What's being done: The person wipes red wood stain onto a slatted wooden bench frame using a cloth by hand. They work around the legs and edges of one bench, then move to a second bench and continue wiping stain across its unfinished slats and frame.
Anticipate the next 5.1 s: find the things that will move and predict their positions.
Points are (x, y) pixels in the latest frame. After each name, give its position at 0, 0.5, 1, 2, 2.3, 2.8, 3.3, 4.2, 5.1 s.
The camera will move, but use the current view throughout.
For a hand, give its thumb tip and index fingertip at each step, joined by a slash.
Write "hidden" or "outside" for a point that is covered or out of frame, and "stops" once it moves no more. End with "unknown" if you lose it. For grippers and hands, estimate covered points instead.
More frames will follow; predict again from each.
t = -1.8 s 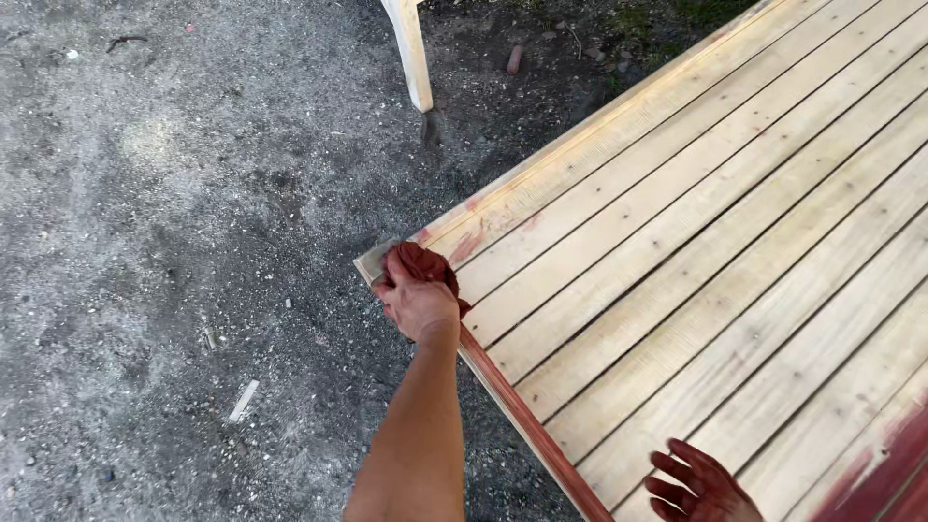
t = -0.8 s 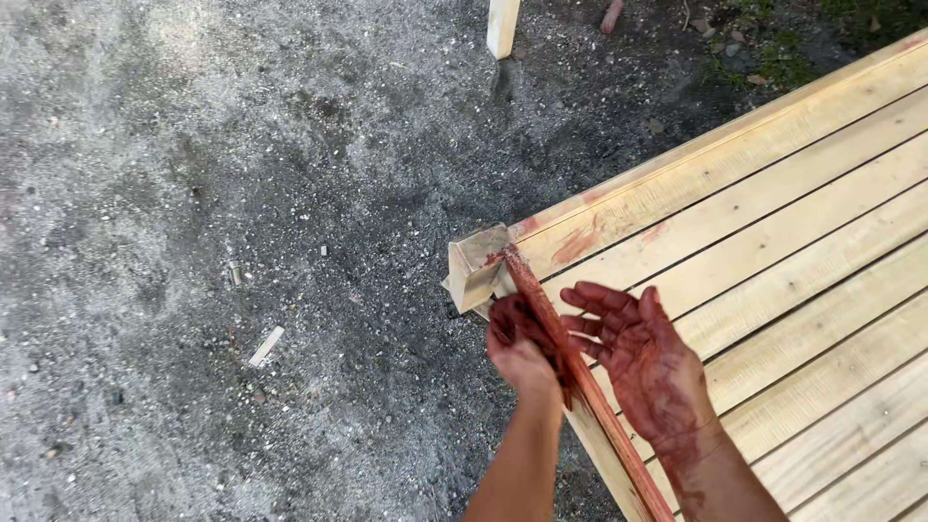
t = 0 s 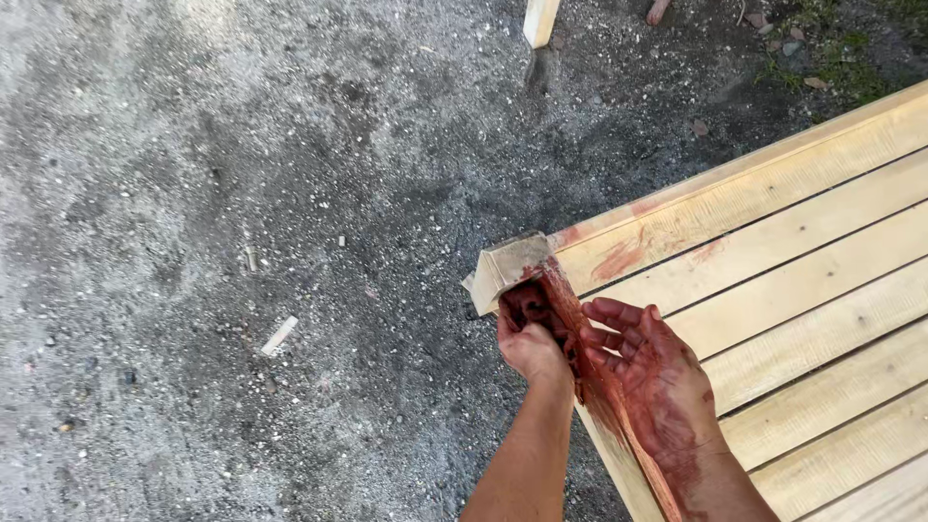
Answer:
red-stained cloth: (536, 312) (561, 328) (535, 323) (543, 322) (537, 318) (543, 328) (546, 366) (584, 433) (594, 432)
left hand: (530, 325)/(504, 297) (550, 326)/(540, 304) (518, 305)/(511, 301) (530, 303)/(517, 292) (524, 300)/(510, 289) (519, 301)/(508, 295) (537, 349)/(533, 344) (584, 421)/(577, 414) (600, 426)/(583, 410)
right hand: (657, 309)/(602, 307) (622, 334)/(608, 326) (627, 348)/(612, 340) (610, 345)/(598, 334) (607, 341)/(596, 331) (611, 340)/(593, 333) (611, 339)/(595, 333) (616, 323)/(597, 319) (665, 399)/(627, 397)

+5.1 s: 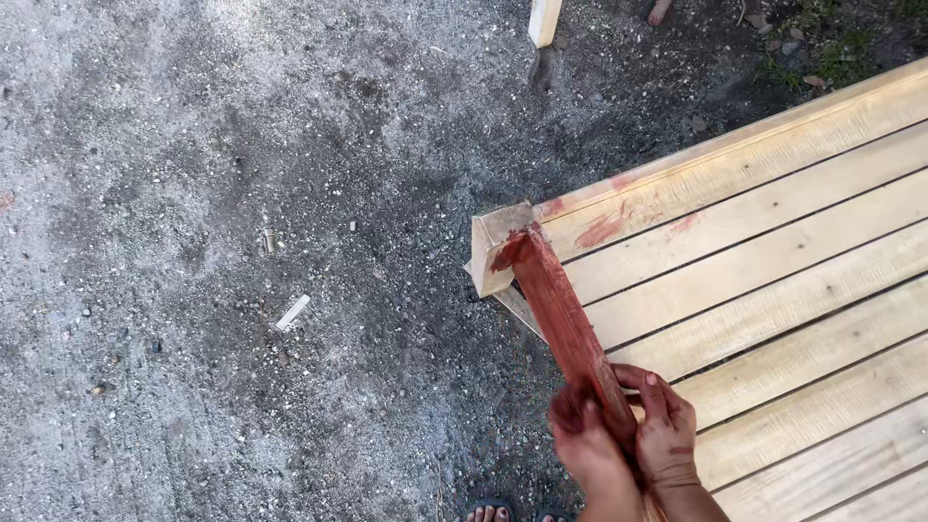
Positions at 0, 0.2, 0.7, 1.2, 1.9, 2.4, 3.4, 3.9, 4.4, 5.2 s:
red-stained cloth: (587, 409) (586, 406) (546, 306) (534, 304) (582, 412) outside (629, 477) (578, 367) (610, 464) (571, 371)
left hand: (593, 403)/(577, 388) (586, 394)/(574, 382) (537, 305)/(524, 289) (529, 295)/(518, 279) (577, 393)/(568, 385) outside (633, 469)/(618, 457) (570, 364)/(554, 338) (602, 445)/(600, 443) (568, 357)/(544, 344)
right hand: (651, 372)/(617, 371) (649, 377)/(619, 378) (649, 387)/(622, 388) (647, 387)/(625, 387) (646, 377)/(622, 374) (701, 473)/(669, 469) (692, 455)/(668, 454) (692, 460)/(665, 463) (692, 473)/(665, 477) (680, 451)/(644, 452)

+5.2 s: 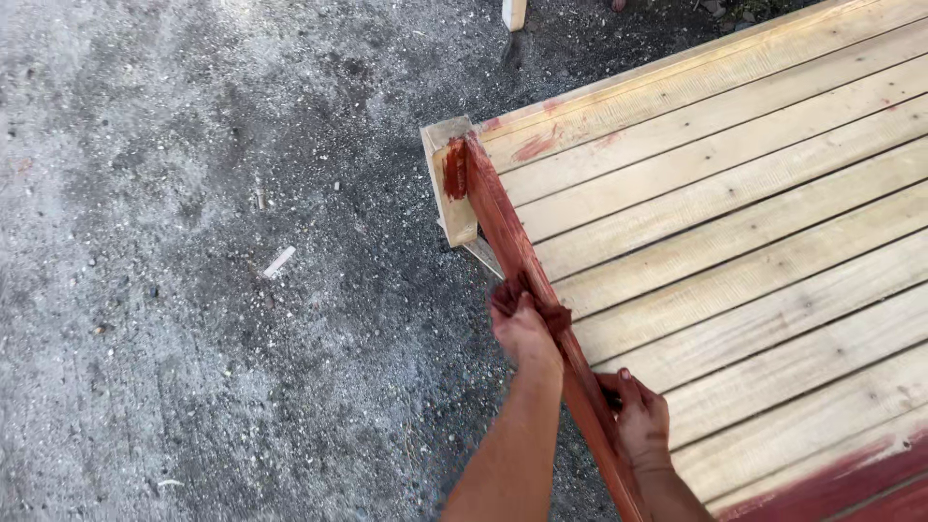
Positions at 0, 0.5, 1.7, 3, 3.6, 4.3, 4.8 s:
red-stained cloth: (528, 304) (612, 494) outside (589, 469) (584, 466) outside outside
left hand: (525, 292)/(504, 281) (617, 485)/(597, 461) (607, 519)/(632, 483) (589, 462)/(589, 424) (587, 455)/(595, 426) outside/(636, 514) outside
right hand: (623, 370)/(594, 377) (676, 447)/(641, 445) (677, 519)/(681, 512) (656, 462)/(657, 456) (655, 466)/(657, 462) (678, 460)/(663, 447) outside

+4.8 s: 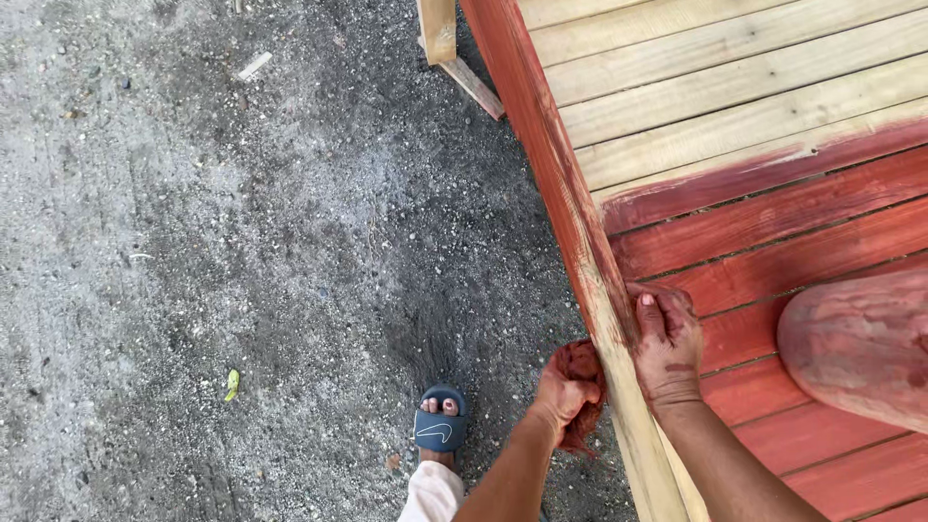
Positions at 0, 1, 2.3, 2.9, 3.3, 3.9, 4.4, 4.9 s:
red-stained cloth: (583, 389) (573, 285) (540, 233) outside (567, 336) (613, 518) (561, 305) (606, 478)
left hand: (598, 392)/(588, 347) (568, 279)/(551, 252) (558, 210)/(519, 210) (652, 509)/(634, 481) (589, 333)/(570, 315) (633, 489)/(603, 473) (590, 309)/(564, 301) (622, 454)/(610, 445)
right hand: (645, 295)/(632, 288) (656, 341)/(641, 335) (651, 338)/(629, 336) (654, 388)/(647, 366) (653, 395)/(647, 376) (657, 395)/(651, 377) (663, 399)/(651, 381) (654, 398)/(647, 377)

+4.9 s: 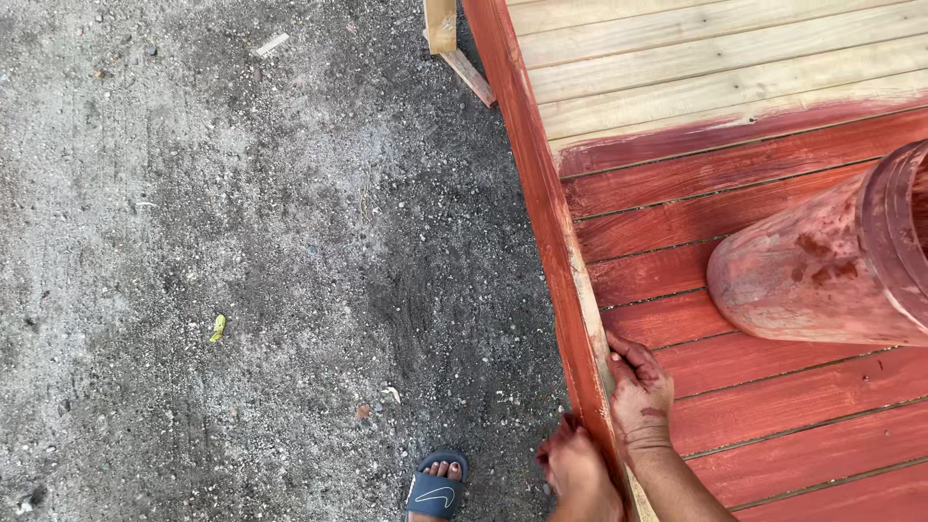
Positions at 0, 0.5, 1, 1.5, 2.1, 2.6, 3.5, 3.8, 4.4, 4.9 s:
red-stained cloth: (566, 439) (550, 300) (575, 451) (590, 417) (562, 396) (546, 356) outside outside outside outside
left hand: (582, 416)/(573, 411) (566, 298)/(540, 294) (597, 447)/(563, 412) (618, 432)/(586, 385) (562, 403)/(549, 371) (567, 353)/(559, 332) (595, 515)/(577, 508) outside/(600, 518) outside/(579, 521) outside/(590, 515)
right hand: (612, 357)/(606, 338) (630, 340)/(606, 331) (641, 366)/(610, 357) (643, 378)/(608, 367) (618, 396)/(616, 377) (619, 394)/(616, 379) (631, 424)/(626, 400) (628, 444)/(625, 422) stops

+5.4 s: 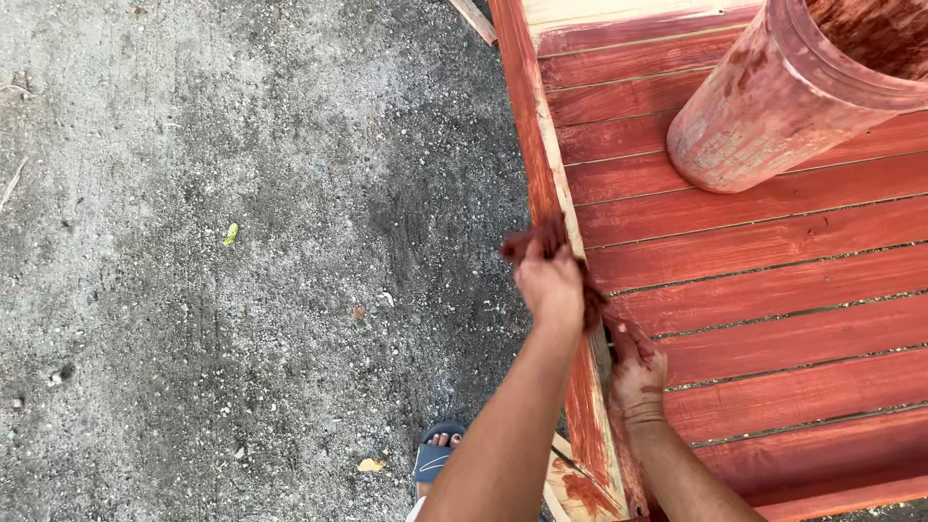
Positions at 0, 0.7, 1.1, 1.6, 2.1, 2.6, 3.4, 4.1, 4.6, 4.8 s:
red-stained cloth: (548, 249) (567, 346) (563, 346) (566, 435) (539, 429) (575, 479) (564, 454) (574, 452) (597, 452) (597, 473)
left hand: (562, 251)/(547, 239) (582, 367)/(565, 346) (590, 373)/(579, 350) (607, 487)/(596, 475) (564, 446)/(558, 441) (590, 487)/(581, 462) (574, 454)/(567, 443) (578, 451)/(567, 439) (630, 508)/(629, 489) (610, 482)/(610, 468)

